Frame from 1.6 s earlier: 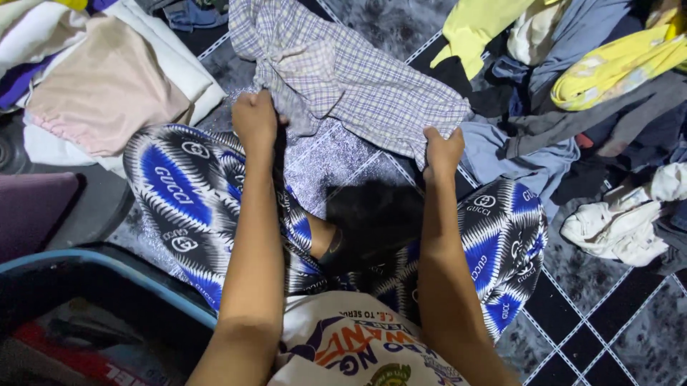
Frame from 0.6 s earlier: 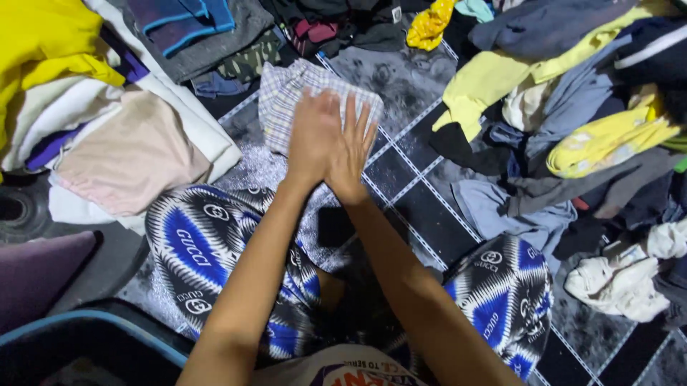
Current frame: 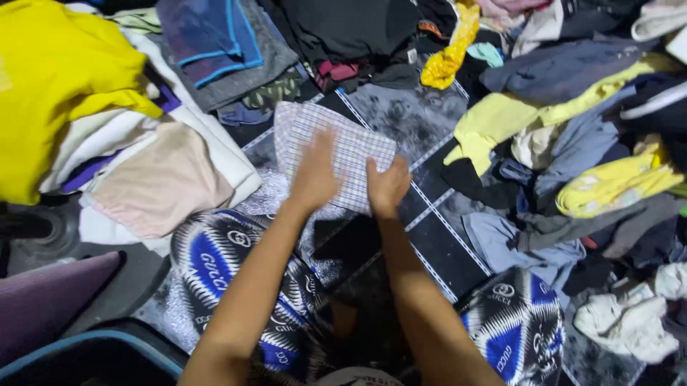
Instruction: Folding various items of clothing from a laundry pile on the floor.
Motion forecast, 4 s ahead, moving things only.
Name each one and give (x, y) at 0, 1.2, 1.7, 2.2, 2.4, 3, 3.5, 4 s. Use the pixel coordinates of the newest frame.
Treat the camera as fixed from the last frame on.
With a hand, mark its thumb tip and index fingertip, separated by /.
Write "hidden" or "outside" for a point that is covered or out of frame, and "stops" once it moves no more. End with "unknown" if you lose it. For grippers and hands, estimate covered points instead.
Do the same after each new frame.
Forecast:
plaid checked shorts: (338, 153) (290, 64) outside outside outside stops
white denim shorts: (625, 324) (625, 324) (625, 324) (625, 324) (625, 324) (625, 324) (648, 339) (419, 259)
left hand: (333, 176)/(325, 131) (266, 90)/(257, 63) (171, 63)/(171, 52) (176, 63)/(183, 53) (221, 68)/(223, 56) (445, 216)/(450, 212) (469, 239)/(473, 239) (376, 189)/(400, 193)
right hand: (374, 158)/(397, 155) (295, 73)/(292, 50) outside outside (207, 32)/outside (546, 256)/(543, 250) (626, 330)/(650, 335) (435, 289)/(423, 220)

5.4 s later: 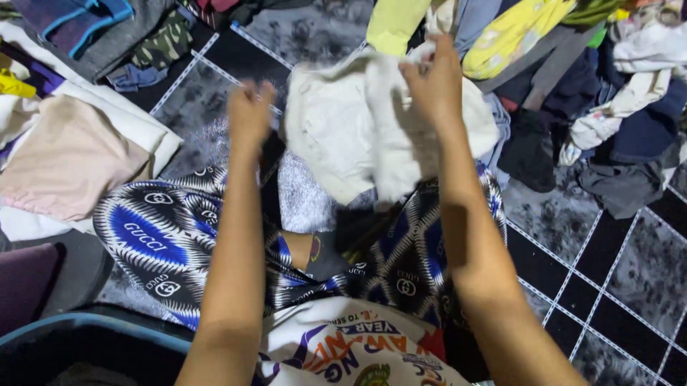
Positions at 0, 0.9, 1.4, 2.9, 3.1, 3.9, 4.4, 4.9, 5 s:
white denim shorts: (381, 129) (366, 102) (296, 164) (301, 88) (270, 114) (298, 114) (298, 41) (290, 93) (290, 93)
left hand: (272, 90)/(261, 94) (322, 139)/(314, 119) (240, 124)/(278, 106) (233, 173)/(235, 105) (225, 168)/(224, 142) (199, 113)/(217, 109) (151, 62)/(167, 29) (241, 155)/(199, 146) (242, 155)/(197, 144)
right hand: (404, 66)/(429, 44) (331, 124)/(326, 126) (336, 124)/(339, 123) unknown

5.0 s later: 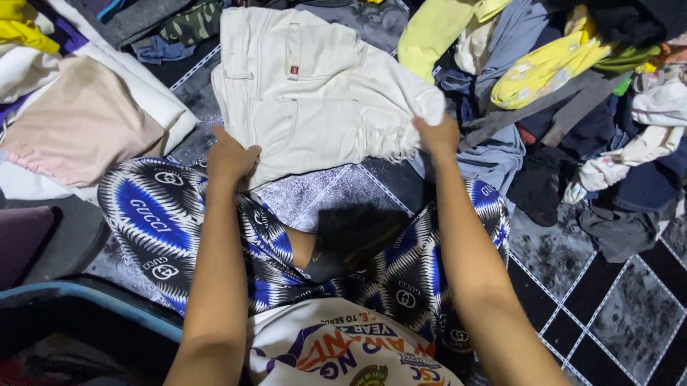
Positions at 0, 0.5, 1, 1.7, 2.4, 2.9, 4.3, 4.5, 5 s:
white denim shorts: (320, 96) (295, 96) (278, 91) (209, 130) outside outside stops
white garment with colorful print: (620, 161) (620, 161) (620, 161) (620, 161) (620, 161) (620, 161) (495, 150) (462, 137) (387, 177)
left hand: (261, 151)/(218, 133) (224, 113)/(215, 116) (325, 153)/(277, 118) (28, 121)/(103, 86) outside (341, 147)/(323, 113) (470, 156)/(472, 114) (398, 137)/(404, 108) (375, 150)/(375, 127)
right hand: (414, 121)/(433, 116) (254, 137)/(272, 94) (274, 87)/(285, 76) (247, 68)/(225, 74) outside (372, 116)/(373, 109) (511, 123)/(519, 103) (523, 109)/(542, 83) (398, 145)/(404, 132)

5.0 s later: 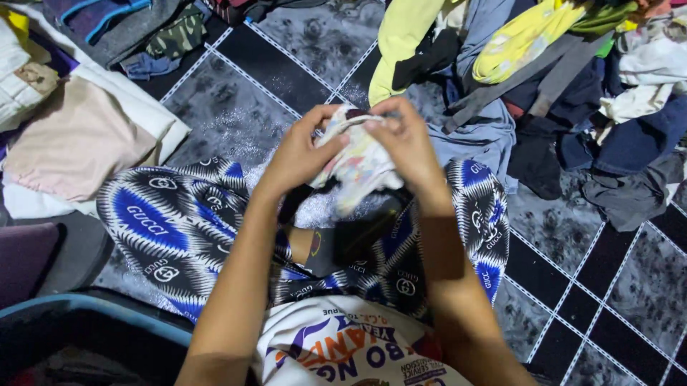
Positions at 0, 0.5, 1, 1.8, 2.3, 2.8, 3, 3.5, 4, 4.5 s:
white garment with colorful print: (354, 155) (358, 134) (304, 117) (82, 152) (87, 161) stops
gray T-shirt with white square print: (631, 195) (631, 195) (631, 195) (631, 195) (631, 195) (631, 195) outside outside (438, 149) (340, 179)
left hand: (342, 131)/(342, 110) (313, 152)/(310, 133) (280, 89)/(308, 101) (86, 147)/(17, 155) (219, 102)/(170, 80) (488, 155)/(493, 121) (494, 154)/(500, 129) (527, 174)/(530, 148) (332, 83)/(372, 71) (191, 102)/(232, 136)
right hand: (366, 125)/(371, 112) (392, 108)/(384, 105) (298, 152)/(298, 128) (90, 147)/(83, 89) (230, 107)/(235, 79) (549, 171)/(560, 166) (606, 186)/(656, 191) (658, 156)/(652, 161) (403, 160)/(426, 97) (430, 122)/(435, 110)

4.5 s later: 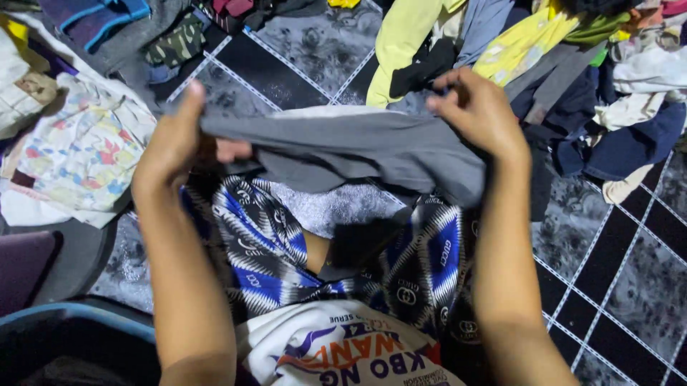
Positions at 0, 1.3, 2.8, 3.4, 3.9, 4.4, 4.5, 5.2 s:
gray T-shirt with white square print: (343, 150) (321, 124) (352, 139) (419, 139) (397, 162) (347, 138) (359, 139) (395, 134)
light blue garment: (478, 147) (478, 147) (481, 147) (536, 164) stops
left hand: (194, 81)/(234, 119) (298, 190)/(279, 157) (318, 119)/(324, 120) (393, 128)/(380, 117) (284, 77)/(268, 54) (183, 73)/(165, 71) (212, 102)/(204, 81) (195, 122)/(201, 99)
right hand: (431, 107)/(435, 96) (362, 137)/(357, 141) (443, 149)/(450, 116) (399, 142)/(394, 83) (464, 122)/(471, 83) (482, 116)/(480, 95) (493, 71)/(495, 53) (587, 57)/(591, 37)

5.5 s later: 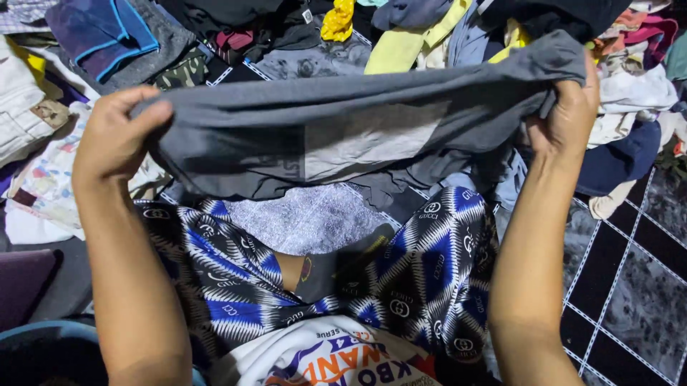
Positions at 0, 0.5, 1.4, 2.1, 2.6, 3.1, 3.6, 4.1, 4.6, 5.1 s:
gray T-shirt with white square print: (360, 129) (364, 138) (347, 149) (330, 94) (355, 100) (326, 12) (312, 155) (308, 140) (313, 137) (362, 115)
left hand: (167, 118)/(173, 103) (203, 107)/(206, 117) (219, 112)/(220, 115) (80, 28)/(68, 15) (111, 67)/(143, 92) unknown
right hand: (555, 62)/(564, 42) (523, 73)/(513, 60) (458, 117)/(452, 100) (552, 58)/(530, 52) (544, 43)/(515, 16) (654, 9)/outside (491, 138)/(476, 129) (397, 80)/(424, 70) (414, 147)/(410, 127) (490, 58)/(488, 53)

